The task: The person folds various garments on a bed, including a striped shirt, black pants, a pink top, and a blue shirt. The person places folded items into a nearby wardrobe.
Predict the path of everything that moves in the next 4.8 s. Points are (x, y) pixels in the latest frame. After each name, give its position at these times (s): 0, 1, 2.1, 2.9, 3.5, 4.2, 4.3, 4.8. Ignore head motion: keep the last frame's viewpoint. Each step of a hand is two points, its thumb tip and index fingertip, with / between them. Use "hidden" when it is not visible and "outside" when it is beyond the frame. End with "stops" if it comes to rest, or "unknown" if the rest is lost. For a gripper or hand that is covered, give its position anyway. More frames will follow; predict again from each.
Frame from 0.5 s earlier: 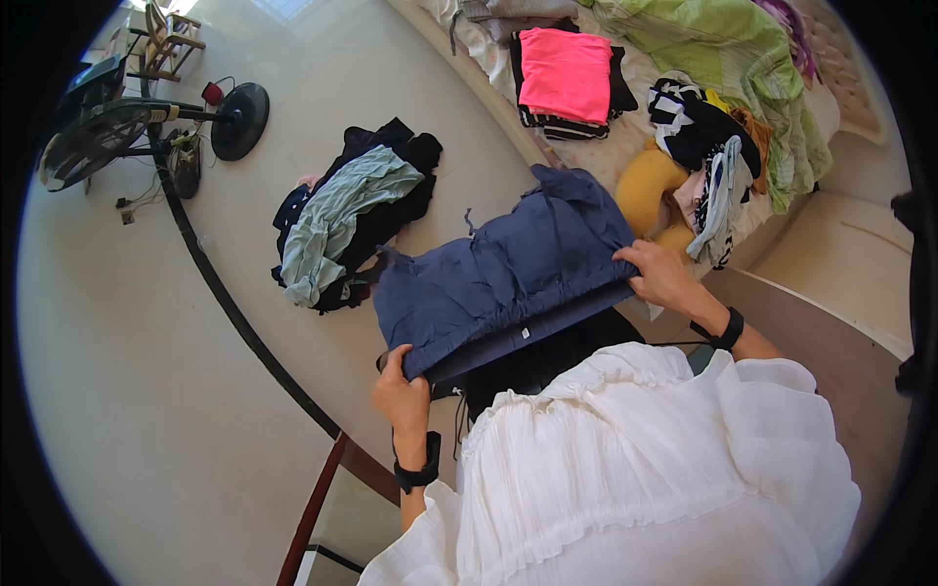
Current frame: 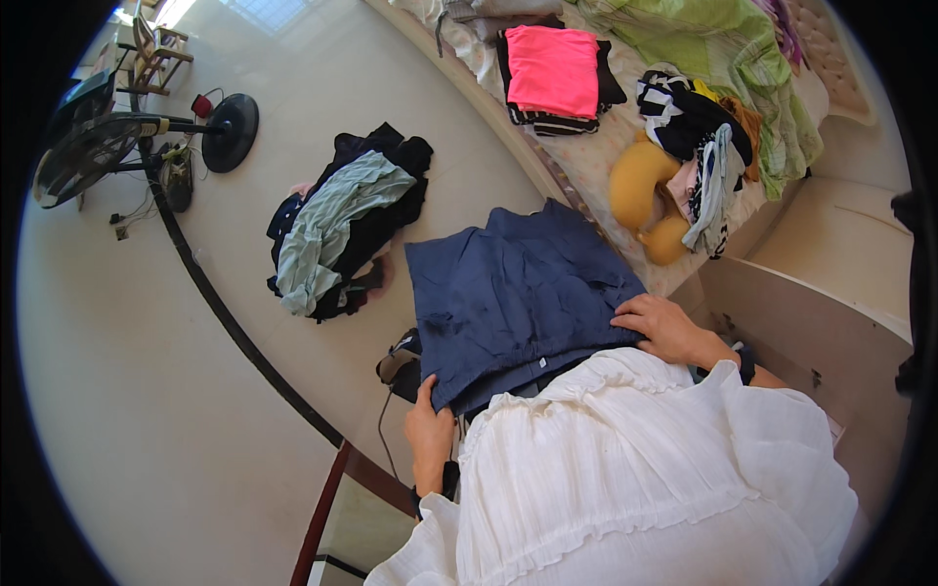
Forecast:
navy blue shorts: (520, 300) (514, 290) (527, 323) (527, 337) (523, 320) (519, 293) (523, 294) (543, 294)
left hand: (439, 408)/(434, 379) (399, 274)/(380, 256) (421, 392)/(405, 355) (449, 440)/(445, 407) (440, 376)/(444, 365) (411, 360)/(425, 329) (428, 371)/(438, 331) (455, 377)/(457, 326)
right hand: (640, 344)/(617, 324) (641, 220)/(639, 215) (651, 371)/(630, 349) (645, 402)/(624, 383) (623, 350)/(624, 332) (636, 259)/(604, 261) (647, 255)/(614, 253) (670, 256)/(640, 252)

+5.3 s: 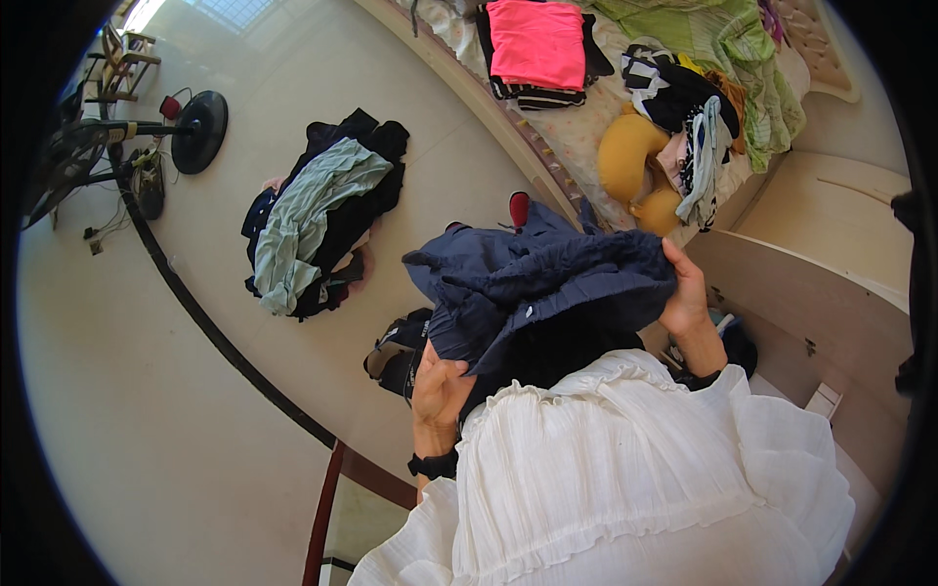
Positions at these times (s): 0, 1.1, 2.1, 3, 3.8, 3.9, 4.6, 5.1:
navy blue shorts: (535, 281) (518, 308) (502, 301) (511, 303) (521, 299) stops
left hand: (461, 368)/(457, 311) (454, 421)/(456, 402) (510, 387)/(507, 378) (445, 322)/(446, 312) (493, 320)/(491, 320) (515, 325)/(509, 321) (496, 329)/(486, 309) (509, 344)/(506, 333)
right hand: (666, 241)/(640, 237) (644, 358)/(631, 336) (559, 355)/(551, 339) (560, 368)/(561, 355) (568, 367)/(551, 355) (570, 368)/(555, 353) (586, 362)/(564, 350) (586, 358)/(570, 353)

